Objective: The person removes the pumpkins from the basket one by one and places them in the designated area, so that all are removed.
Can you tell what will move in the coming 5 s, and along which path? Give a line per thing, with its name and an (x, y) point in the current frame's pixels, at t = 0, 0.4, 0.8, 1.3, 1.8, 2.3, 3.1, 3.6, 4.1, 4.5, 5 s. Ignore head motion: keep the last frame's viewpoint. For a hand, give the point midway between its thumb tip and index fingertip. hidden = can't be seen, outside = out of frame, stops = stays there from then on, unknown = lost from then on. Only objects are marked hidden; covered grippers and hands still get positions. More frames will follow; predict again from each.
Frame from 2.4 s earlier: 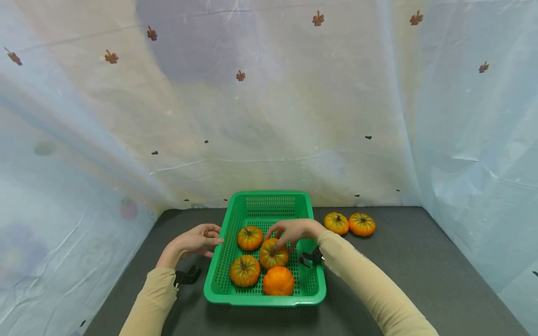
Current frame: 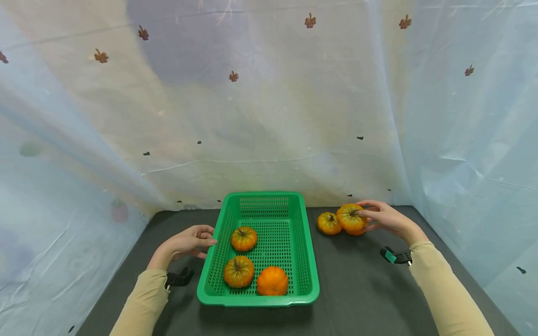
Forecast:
small orange pumpkin: (352, 218) (364, 218) (372, 219) (380, 219) (385, 223) (384, 226) stops
right hand: (354, 210) (369, 211) (377, 213) (387, 214) (392, 221) (390, 224) (388, 223) (394, 224) (400, 219) (391, 207) (365, 200)

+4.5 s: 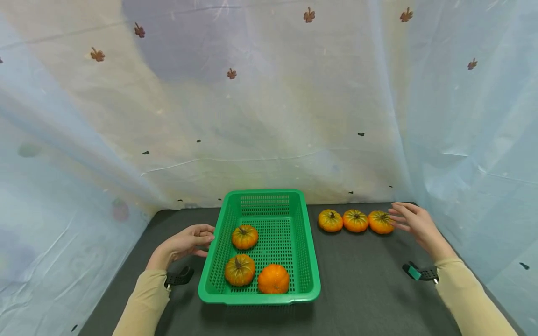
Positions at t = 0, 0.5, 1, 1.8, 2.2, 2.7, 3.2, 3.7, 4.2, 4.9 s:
right hand: (392, 204) (366, 198) (334, 198) (291, 211) (272, 221) (261, 226) (259, 242) (257, 257) (260, 265) (260, 270)

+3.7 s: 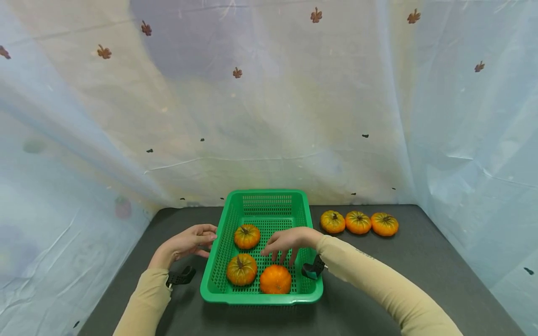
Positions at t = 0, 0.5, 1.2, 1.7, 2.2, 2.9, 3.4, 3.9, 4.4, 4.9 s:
small orange pumpkin: (276, 280) (277, 281) (276, 284) (276, 285) (277, 285) (275, 284) (278, 283) (277, 271) (288, 255) (315, 243)
right hand: (259, 256) (263, 265) (262, 270) (263, 279) (263, 281) (262, 282) (265, 282) (266, 271) (279, 255) (308, 243)

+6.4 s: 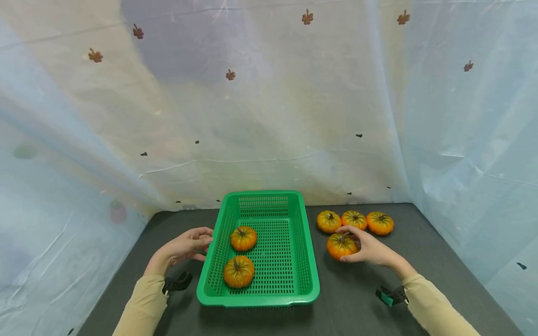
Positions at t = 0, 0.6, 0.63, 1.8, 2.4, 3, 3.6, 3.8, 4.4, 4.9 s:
right hand: (336, 246) (336, 246) (336, 246) (333, 247) (341, 239) (333, 227) (304, 222) (294, 224) (268, 230) (252, 235)

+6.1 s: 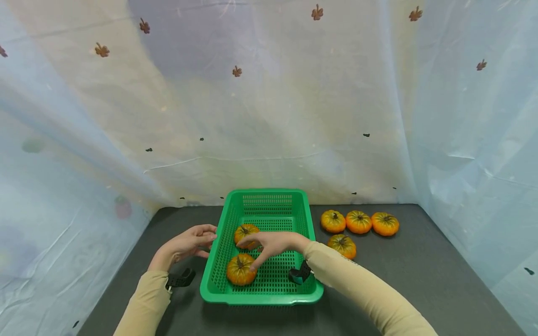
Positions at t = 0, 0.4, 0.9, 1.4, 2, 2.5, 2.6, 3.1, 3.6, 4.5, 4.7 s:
small orange pumpkin: (242, 270) (242, 270) (241, 270) (241, 270) (241, 272) (241, 276) (241, 276) (242, 278) (246, 275) (268, 256) (274, 251)
right hand: (239, 257) (239, 260) (236, 265) (236, 267) (236, 269) (234, 272) (234, 271) (235, 272) (239, 267) (264, 248) (270, 242)

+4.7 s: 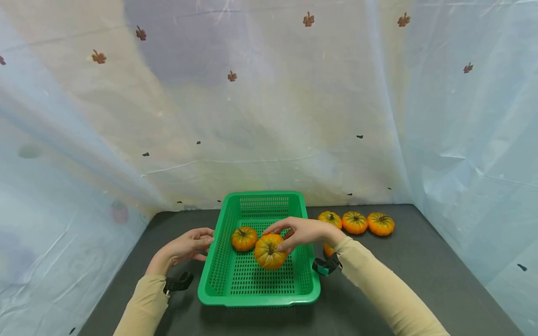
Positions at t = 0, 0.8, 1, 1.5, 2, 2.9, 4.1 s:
small orange pumpkin: (271, 252) (306, 234) (315, 232) (340, 234) (356, 239) (368, 249) (365, 247)
right hand: (267, 243) (305, 225) (316, 223) (341, 227) (359, 232) (372, 242) (370, 241)

